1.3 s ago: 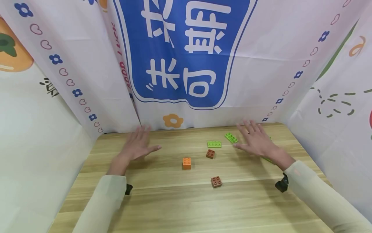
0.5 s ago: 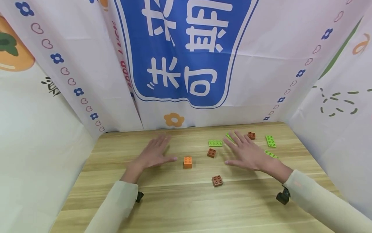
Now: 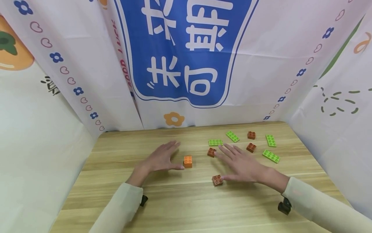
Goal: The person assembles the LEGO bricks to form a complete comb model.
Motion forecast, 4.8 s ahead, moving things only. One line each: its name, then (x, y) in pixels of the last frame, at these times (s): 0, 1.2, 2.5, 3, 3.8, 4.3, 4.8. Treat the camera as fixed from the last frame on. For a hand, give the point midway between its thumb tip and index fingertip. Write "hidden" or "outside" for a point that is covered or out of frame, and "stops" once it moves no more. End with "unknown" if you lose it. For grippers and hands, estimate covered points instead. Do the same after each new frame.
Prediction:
brown square brick: (217, 180) (218, 179) (211, 169) (206, 161) (196, 156) (192, 156) (189, 157)
left hand: (177, 155) (183, 162) stops
right hand: (213, 164) (210, 179) (205, 169) (200, 162) (190, 157) (186, 157) (184, 158)

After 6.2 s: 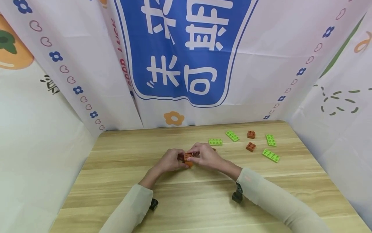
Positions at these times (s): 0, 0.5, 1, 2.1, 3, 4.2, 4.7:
right hand: (182, 157) (182, 157) (187, 154) (202, 145) (208, 142) stops

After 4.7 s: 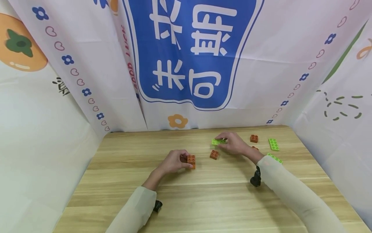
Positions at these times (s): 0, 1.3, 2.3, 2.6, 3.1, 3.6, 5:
lime green flat plate: (219, 142) (206, 152) (197, 156) stops
right hand: (211, 143) (198, 153) (190, 158) (188, 158) stops

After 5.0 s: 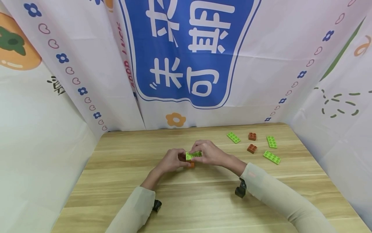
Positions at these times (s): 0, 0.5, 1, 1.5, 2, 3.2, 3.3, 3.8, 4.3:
right hand: (185, 158) (185, 158) (185, 158) (193, 152) (203, 151) (207, 154) (207, 154) (207, 155) (208, 152)

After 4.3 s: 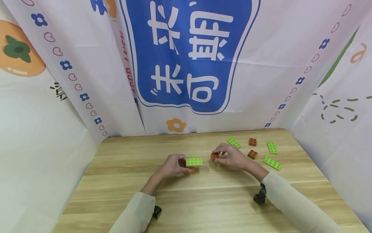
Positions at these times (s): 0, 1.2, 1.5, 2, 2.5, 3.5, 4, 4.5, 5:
brown square brick: (214, 156) (202, 155) (198, 156) (194, 157) (191, 159) stops
right hand: (208, 157) (195, 157) (191, 158) (187, 159) (185, 160) stops

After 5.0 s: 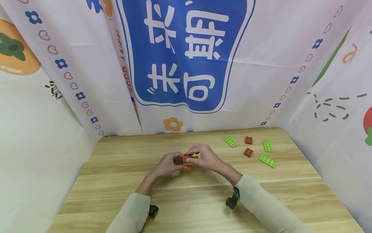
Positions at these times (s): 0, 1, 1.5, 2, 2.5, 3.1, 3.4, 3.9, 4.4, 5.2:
right hand: (180, 158) (192, 151) (202, 147) (211, 144) (218, 142) (220, 140) (221, 141) (222, 141) (221, 143) (220, 145)

